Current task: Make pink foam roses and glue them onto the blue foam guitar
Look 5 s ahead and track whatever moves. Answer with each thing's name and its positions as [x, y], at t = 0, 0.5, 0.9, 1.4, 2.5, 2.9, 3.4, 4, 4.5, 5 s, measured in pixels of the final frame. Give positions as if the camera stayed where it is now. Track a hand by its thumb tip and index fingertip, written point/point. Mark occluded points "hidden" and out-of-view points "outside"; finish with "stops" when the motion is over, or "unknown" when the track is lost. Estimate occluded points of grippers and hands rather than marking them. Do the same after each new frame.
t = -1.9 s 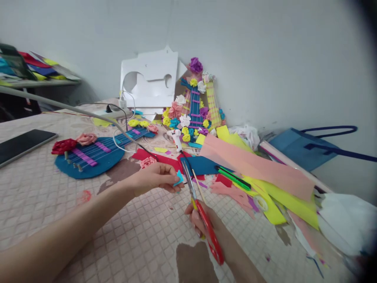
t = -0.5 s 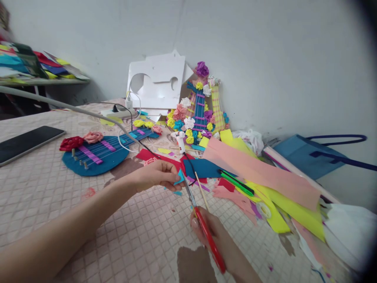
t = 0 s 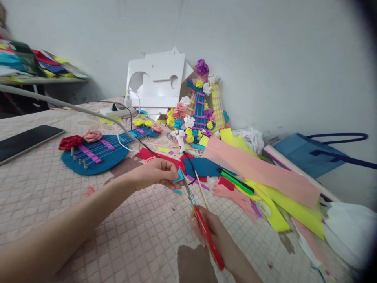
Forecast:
red and yellow handled scissors: [197, 211] [196, 211] [197, 212] hidden [208, 198] [208, 195] [210, 195] stops
small light blue foam piece: [179, 176] [179, 176] [179, 178] [181, 180] [192, 207] [193, 203] [196, 202] stops
left hand: [182, 178]/[176, 179] [182, 177]/[176, 179] [182, 179]/[177, 181] [184, 182]/[178, 183] [198, 207]/[190, 211] [194, 214]/[192, 203] [196, 204]/[192, 203] [191, 208]/[196, 200] [190, 205]/[195, 205] [192, 206]/[193, 203]

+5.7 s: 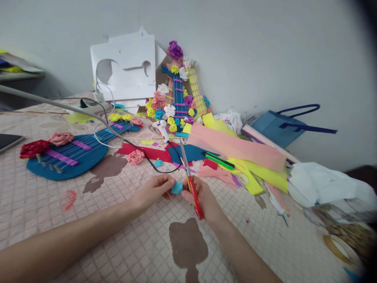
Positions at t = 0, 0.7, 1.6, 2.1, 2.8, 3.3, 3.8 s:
left hand: [180, 180]/[175, 190] [177, 178]/[171, 189] [177, 178]/[172, 190] [175, 179]/[170, 190] [182, 190]/[176, 189] [178, 186]/[173, 188] [180, 190]/[173, 193]
right hand: [181, 194]/[185, 189] [179, 190]/[183, 188] [178, 193]/[183, 187] [178, 186]/[184, 188] [177, 192]/[184, 187] [183, 184]/[186, 184] [181, 186]/[186, 185]

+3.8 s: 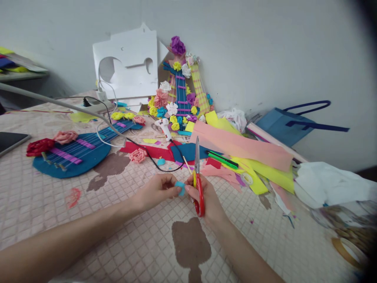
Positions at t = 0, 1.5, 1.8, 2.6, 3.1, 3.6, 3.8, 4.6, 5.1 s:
red and yellow handled scissors: [198, 177] [191, 187] [191, 187] [200, 179] [194, 186] [187, 189] [186, 189] [202, 177] [200, 178]
small light blue foam piece: [180, 188] [169, 161] [167, 160] [180, 182] [169, 164] [165, 161] [164, 161] [182, 184] [182, 187]
left hand: [183, 190]/[176, 192] [170, 160]/[167, 165] [169, 159]/[164, 164] [183, 182]/[178, 186] [173, 163]/[166, 169] [169, 159]/[160, 164] [170, 159]/[161, 165] [182, 182]/[178, 189] [178, 171]/[181, 185]
right hand: [184, 185]/[189, 184] [186, 187]/[182, 195] [185, 187]/[183, 195] [182, 187]/[188, 186] [184, 187]/[185, 194] [177, 196]/[185, 201] [178, 195]/[186, 199] [187, 188]/[190, 185] [187, 190]/[189, 188]

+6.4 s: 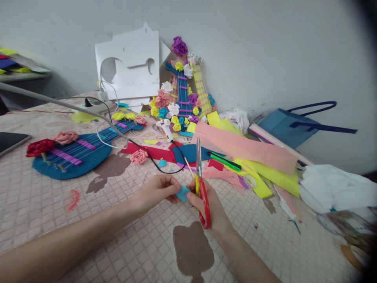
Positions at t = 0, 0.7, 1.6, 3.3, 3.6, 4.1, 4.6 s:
red and yellow handled scissors: [200, 182] [199, 182] [201, 182] [191, 192] stops
small light blue foam piece: [183, 193] [182, 195] [180, 191] [170, 155] [171, 157] stops
left hand: [186, 187]/[179, 192] [187, 191]/[179, 195] [184, 184]/[177, 191] [172, 152]/[164, 157] [173, 155]/[167, 161] stops
right hand: [186, 193]/[191, 190] [186, 195]/[189, 190] [185, 189]/[189, 188] [180, 198]/[184, 200] [180, 196]/[183, 201] [180, 196]/[185, 202] [185, 192]/[187, 204]

